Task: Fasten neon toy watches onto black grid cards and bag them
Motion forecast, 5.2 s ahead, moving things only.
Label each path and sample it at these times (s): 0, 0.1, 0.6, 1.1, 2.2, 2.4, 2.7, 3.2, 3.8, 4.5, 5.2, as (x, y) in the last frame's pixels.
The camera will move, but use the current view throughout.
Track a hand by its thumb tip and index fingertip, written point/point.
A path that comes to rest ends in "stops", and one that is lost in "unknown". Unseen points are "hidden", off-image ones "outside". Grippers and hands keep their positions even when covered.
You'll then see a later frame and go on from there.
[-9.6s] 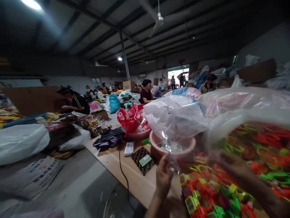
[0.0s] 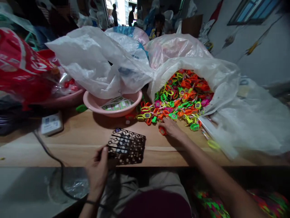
black grid card: (127, 147) (136, 149) (146, 150) (152, 151) (150, 153) (150, 153) (150, 154) (151, 151) (152, 151) (151, 154) (150, 151)
orange toy watch: (162, 130) (163, 130) (156, 127) (139, 138) (132, 143) (133, 143) (132, 144) (132, 143) (133, 142) (132, 143) (129, 142)
green toy watch: hidden hidden hidden (167, 129) (157, 130) (144, 132) (137, 137) (137, 136) (138, 135) (136, 135) (133, 134)
orange toy watch: hidden hidden (177, 128) (177, 128) (177, 128) (177, 128) (177, 128) (180, 125) (167, 127) (146, 137) (143, 138)
left hand: (105, 148)/(105, 147) (119, 150)/(116, 146) (131, 151)/(128, 137) (134, 150)/(132, 137) (135, 148)/(135, 148) (135, 149)/(135, 147) (133, 149)/(135, 147) (135, 148)/(134, 146) (136, 148)/(135, 147) (135, 149)/(136, 146) (133, 147)/(133, 145)
right hand: (162, 129)/(159, 128) (164, 130)/(160, 128) (155, 130)/(155, 129) (135, 145)/(135, 144) (153, 141)/(152, 138) (138, 142)/(138, 140) (142, 146)/(137, 146) (181, 127)/(175, 122) (168, 132)/(167, 130) (145, 144)/(142, 142) (176, 123)/(170, 115)

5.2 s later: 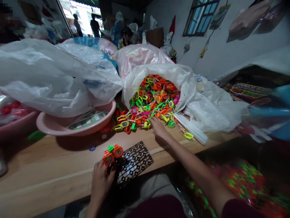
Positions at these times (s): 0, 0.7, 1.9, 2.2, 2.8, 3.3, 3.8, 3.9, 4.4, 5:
green toy watch: hidden (150, 140) (121, 144) (122, 144) (119, 143) (120, 143) (121, 143) (121, 143) (119, 142) (117, 143)
yellow toy watch: hidden (143, 136) (143, 136) (144, 137) (146, 138) (145, 122) (129, 141) (130, 142) (125, 146) (124, 146)
orange toy watch: hidden hidden (153, 136) (153, 136) (153, 136) (153, 136) (153, 136) (153, 136) (144, 135) (132, 135)
right hand: (155, 126)/(148, 120) (151, 135)/(145, 135) (129, 154)/(124, 152) (136, 139)/(132, 141) (147, 135)/(147, 137) (146, 127)/(147, 124) (125, 152)/(126, 151) (127, 152)/(127, 152) (145, 134)/(141, 133) (130, 146)/(129, 143)

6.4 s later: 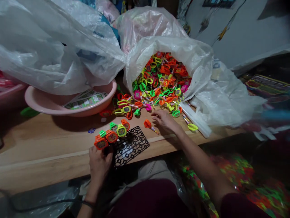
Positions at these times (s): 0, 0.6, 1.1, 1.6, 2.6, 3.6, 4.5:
orange toy watch: (101, 144) (102, 143) (103, 143) (101, 143) (100, 142) (93, 143) hidden
green toy watch: (102, 134) (104, 133) (105, 134) (104, 133) (102, 133) (95, 133) hidden
orange toy watch: (111, 137) (113, 136) (113, 137) (112, 137) (111, 136) (104, 137) hidden
green toy watch: (113, 127) (115, 127) (115, 127) (115, 127) (114, 126) (107, 127) hidden
yellow toy watch: (121, 130) (123, 130) (123, 131) (122, 131) (120, 131) (115, 132) hidden
orange toy watch: (148, 124) (143, 122) (131, 129) (131, 128) (129, 128) (124, 129) hidden
yellow toy watch: (151, 109) (151, 109) (151, 109) (173, 123) (133, 122) (128, 121) hidden
pink toy watch: (149, 108) (149, 108) (149, 108) (149, 108) (149, 108) (152, 108) (137, 123)
left hand: (110, 146)/(110, 147) (111, 146)/(111, 148) (111, 146)/(112, 144) (111, 146)/(110, 148) (112, 146)/(111, 147) (106, 145)/(104, 147) unknown
right hand: (153, 118)/(150, 117) (142, 131)/(141, 128) (138, 137)/(129, 131) (162, 128)/(164, 127) (139, 131)/(131, 129) (152, 113)/(153, 110) (137, 131)/(135, 132)

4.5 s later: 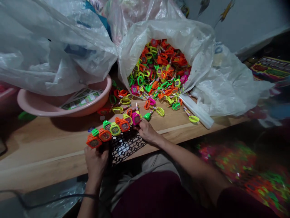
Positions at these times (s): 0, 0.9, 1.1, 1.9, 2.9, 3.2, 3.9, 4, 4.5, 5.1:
black grid card: hidden (119, 149) (119, 148) (119, 149) (125, 137) (125, 136) (122, 139) (122, 139) (124, 140) (124, 137)
orange toy watch: hidden (81, 147) (81, 148) (81, 148) (94, 140) (97, 138) (88, 140) (89, 140) (94, 139) (93, 137)
green toy watch: hidden (83, 137) (83, 138) (83, 139) (92, 131) (96, 131) (88, 132) (88, 132) (93, 130) (92, 129)
orange toy watch: hidden (94, 140) (93, 140) (94, 141) (102, 131) (106, 131) (99, 132) (99, 133) (103, 132) (102, 129)
green toy watch: hidden (96, 129) (95, 129) (96, 129) (101, 122) (103, 121) (98, 123) (98, 123) (102, 121) (101, 120)
yellow toy watch: hidden (104, 134) (104, 134) (104, 134) (111, 124) (114, 124) (108, 125) (107, 125) (111, 123) (111, 123)
orange toy watch: hidden (108, 124) (107, 124) (107, 125) (111, 116) (113, 116) (109, 116) (109, 117) (113, 115) (112, 115)
orange toy watch: hidden (114, 129) (114, 129) (114, 130) (119, 119) (121, 119) (116, 120) (116, 120) (120, 119) (120, 118)
yellow toy watch: hidden (117, 121) (117, 120) (117, 121) (116, 112) (116, 112) (115, 112) (114, 112) (117, 113) (117, 111)
pink toy watch: (136, 119) (123, 124) (123, 124) (123, 125) (125, 113) (126, 112) (123, 113) (123, 114) (127, 114) (125, 113)
yellow toy watch: (138, 115) (138, 115) (133, 108) (127, 119) (126, 107) (127, 107) (125, 107) (124, 107) (127, 107) (126, 106)
green toy watch: (147, 116) (147, 116) (147, 116) (147, 116) (91, 156) (81, 164) (91, 153) (90, 154) (88, 156) (92, 153)
orange toy watch: hidden hidden hidden (131, 113) hidden hidden (132, 111) (135, 109) (113, 134) (108, 134)
right hand: (136, 127)/(134, 128) (137, 110)/(134, 111) (137, 110)/(134, 111) (134, 128)/(126, 128) (110, 150)/(106, 151) (112, 152)/(105, 156) (136, 110)/(136, 111) (141, 111)/(141, 111) (109, 146)/(109, 144) (115, 144)/(108, 145)

